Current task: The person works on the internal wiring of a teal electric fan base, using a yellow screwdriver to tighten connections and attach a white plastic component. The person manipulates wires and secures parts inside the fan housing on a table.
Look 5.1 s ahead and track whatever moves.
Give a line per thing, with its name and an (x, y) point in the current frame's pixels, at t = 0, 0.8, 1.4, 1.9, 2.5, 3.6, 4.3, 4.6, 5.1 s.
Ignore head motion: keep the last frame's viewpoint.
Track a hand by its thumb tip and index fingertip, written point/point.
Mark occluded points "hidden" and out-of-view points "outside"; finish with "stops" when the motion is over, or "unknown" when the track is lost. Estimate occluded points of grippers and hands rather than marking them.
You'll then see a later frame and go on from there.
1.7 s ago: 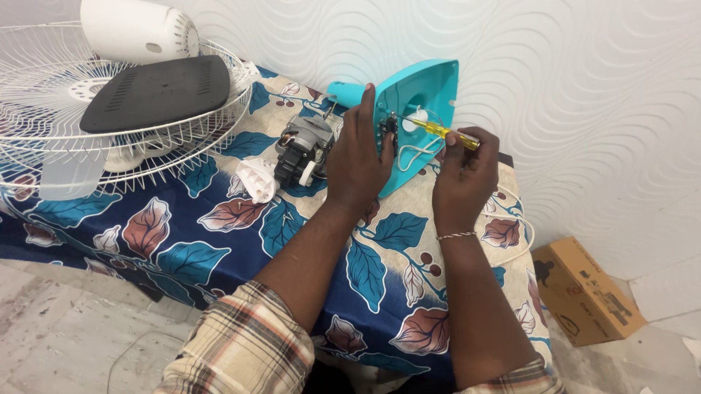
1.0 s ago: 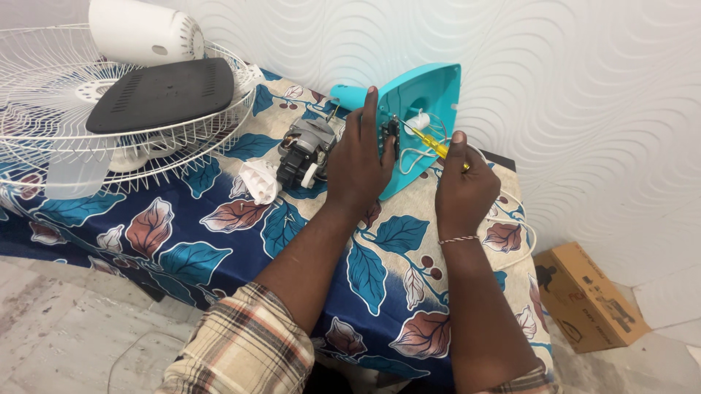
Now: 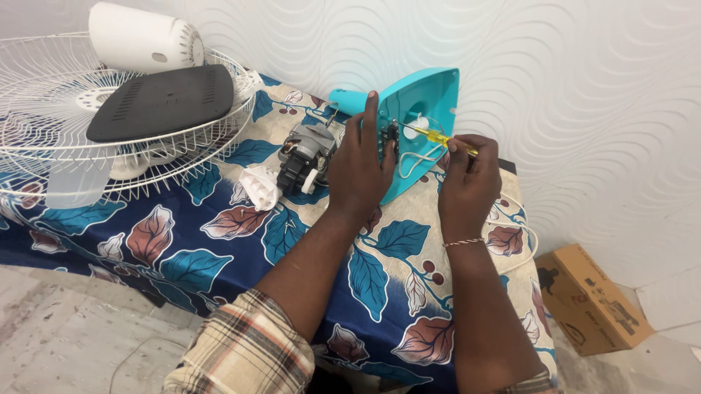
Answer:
yellow screwdriver: (439, 138) (436, 148) (456, 146) (329, 210) (325, 225) (317, 224) stops
white plastic neck bracket: (260, 187) (260, 187) (260, 187) (260, 187) (254, 182) (249, 172) stops
left hand: (392, 144)/(371, 93) (392, 145)/(372, 92) (358, 152)/(352, 127) (244, 206)/(246, 195) (243, 213)/(240, 189) (254, 214)/(256, 185) (265, 209)/(271, 192) (260, 204)/(264, 198) (269, 203)/(265, 199)
right hand: (455, 139)/(456, 143) (462, 139)/(452, 152) (481, 139)/(477, 143) (344, 189)/(349, 184) (339, 228)/(336, 209) (337, 227)/(332, 211) (340, 204)/(340, 199) (340, 200)/(338, 194) (340, 201)/(336, 193)

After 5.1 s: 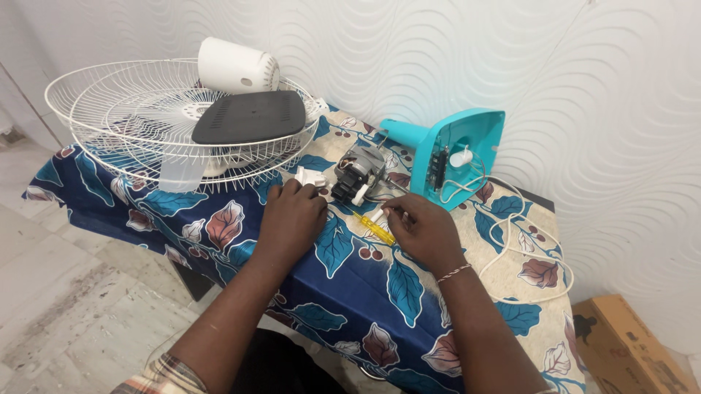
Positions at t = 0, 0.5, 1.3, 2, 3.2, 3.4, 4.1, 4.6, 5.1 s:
left hand: (325, 210)/(321, 207) (371, 216)/(365, 211) (360, 216)/(350, 189) (383, 246)/(394, 236) (348, 168)/(358, 150) (326, 170)/(335, 159) (289, 194)/(296, 186) (299, 197)/(303, 184) (299, 193)/(300, 191)
right hand: (388, 214)/(386, 207) (374, 227)/(371, 200) (399, 196)/(402, 189) (397, 197)/(401, 194) (395, 201)/(395, 193) (392, 203)/(392, 194) (393, 206)/(386, 194) (394, 202)/(393, 187) (375, 222)/(366, 214)

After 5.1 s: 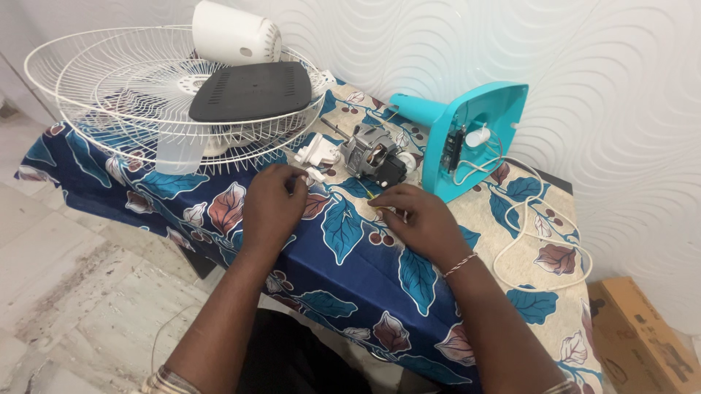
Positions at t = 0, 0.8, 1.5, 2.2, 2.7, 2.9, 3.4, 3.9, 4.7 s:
teal fan base: (469, 130) (469, 130) (475, 136) (491, 137) (532, 146) (530, 148) (558, 159) (549, 162) (527, 137)
white plastic neck bracket: (320, 152) (325, 164) (321, 176) (311, 172) (308, 178) (311, 180) (336, 178) (455, 89) (423, 70)
left hand: (301, 179)/(301, 177) (312, 186)/(307, 146) (308, 180)/(308, 158) (309, 177)/(302, 154) (310, 174)/(301, 161) (308, 173)/(295, 166) (318, 168)/(308, 152) (419, 120)/(411, 98) (411, 107)/(407, 101)
right hand: (383, 212)/(373, 203) (406, 195)/(399, 184) (425, 178)/(446, 165) (470, 179)/(501, 157) (532, 168)/(540, 179) (544, 168)/(550, 182) (600, 201)/(597, 203) (620, 220)/(589, 204) (548, 182)/(578, 163)

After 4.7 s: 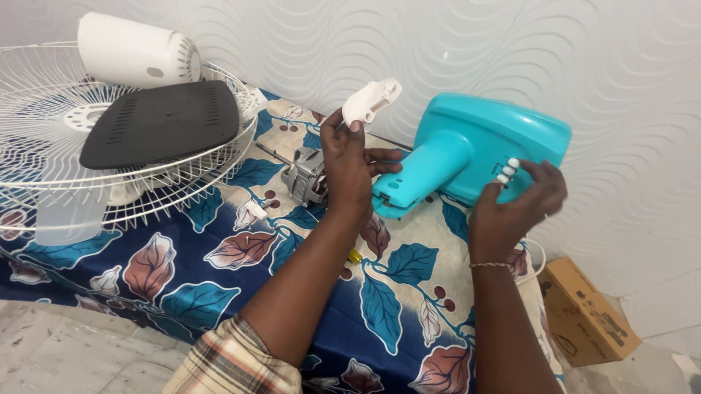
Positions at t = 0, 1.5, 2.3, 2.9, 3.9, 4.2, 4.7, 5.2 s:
teal fan base: (480, 151) (480, 153) (479, 153) (479, 154) (520, 162) stops
white plastic neck bracket: (369, 102) (364, 107) (351, 107) (366, 107) (379, 145) (376, 175) (383, 189) (382, 186)
thin yellow wire: hidden (415, 184) (413, 185) (400, 200) (423, 204) (423, 204) (422, 203) (417, 203)
left hand: (357, 121)/(351, 112) (357, 127)/(354, 121) (345, 123)/(343, 119) (359, 123)/(358, 119) (359, 155)/(359, 130) (356, 191)/(358, 168) (385, 223)/(367, 201) (396, 209)/(372, 190)
right hand: (499, 186)/(525, 168) (418, 188)/(428, 192) (426, 185)/(427, 184) (430, 177)/(418, 176) (434, 173)/(428, 187) (434, 173)/(426, 186) (435, 169)/(425, 187) (425, 171)/(419, 189)

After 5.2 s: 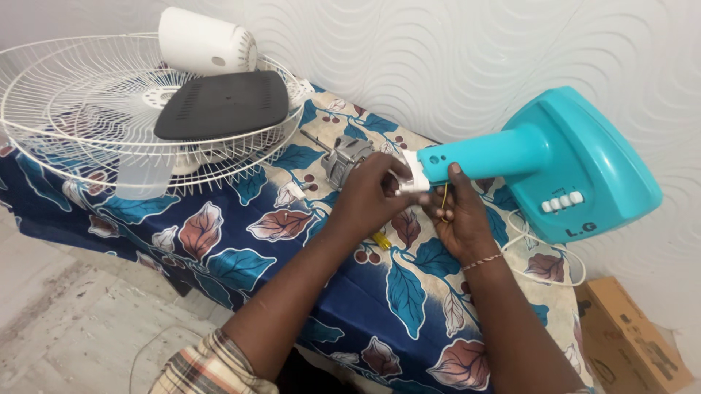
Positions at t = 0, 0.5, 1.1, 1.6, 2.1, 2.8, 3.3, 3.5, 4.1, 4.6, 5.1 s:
teal fan base: (553, 160) (575, 169) (576, 169) (577, 172) (567, 159) (570, 159) (571, 166) stops
white plastic neck bracket: (412, 175) (432, 189) (434, 199) (430, 198) (429, 201) (430, 201) (426, 196) stops
thin yellow wire: (445, 197) (454, 197) (461, 205) (460, 208) (453, 208) (463, 204) (463, 202) stops
left hand: (423, 197)/(402, 178) (433, 163)/(425, 155) (431, 178)/(432, 162) (436, 179)/(430, 164) (432, 174)/(424, 166) (434, 175)/(430, 159) (430, 169)/(427, 160) (427, 168)/(430, 159) (432, 168)/(436, 154) (431, 162)/(427, 156) (438, 164)/(428, 150)
right hand: (456, 166)/(448, 183) (460, 173)/(458, 179) (467, 181)/(470, 190) (465, 183)/(469, 192) (459, 176)/(457, 191) (461, 172)/(456, 194) (460, 177)/(457, 194) (461, 176)/(457, 194) (461, 177)/(456, 193) stops

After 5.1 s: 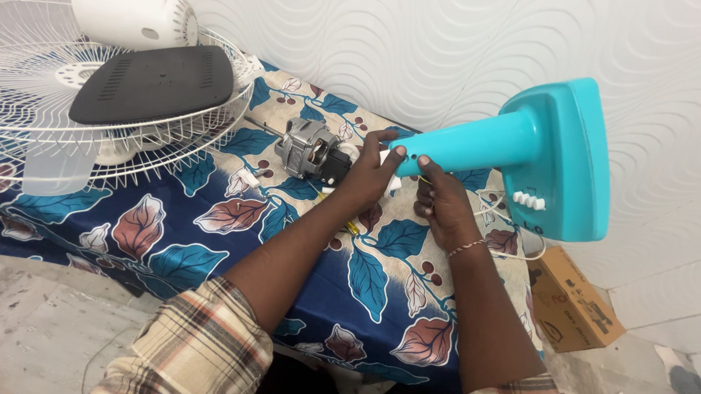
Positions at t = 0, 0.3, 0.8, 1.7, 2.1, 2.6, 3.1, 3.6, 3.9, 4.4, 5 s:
teal fan base: (532, 150) (534, 151) (533, 146) (546, 162) (547, 162) (551, 162) (538, 143) (523, 126) (520, 130) (517, 127) (514, 121)
white plastic neck bracket: (392, 180) (392, 174) (388, 155) hidden hidden hidden hidden (385, 146) (390, 173) stops
small metal bolt: hidden hidden hidden hidden hidden hidden hidden (414, 124) (396, 133) (398, 143) (402, 138)
left hand: (402, 148)/(392, 133) (406, 152)/(397, 136) (406, 152)/(398, 134) (429, 182)/(421, 150) (426, 185)/(433, 162) (426, 198)/(431, 175) (416, 178)/(412, 155) (399, 143)/(391, 126) (387, 139)/(390, 127) (380, 141)/(391, 131) (380, 149)/(386, 130)
right hand: (425, 157)/(416, 177) (427, 154)/(414, 178) (462, 145)/(438, 191) (416, 115)/(426, 144) (381, 152)/(380, 143) (371, 146)/(375, 147) (363, 116)/(361, 107) (412, 126)/(422, 117) (403, 131)/(411, 124) (403, 141)/(409, 133) (408, 141)/(413, 131)

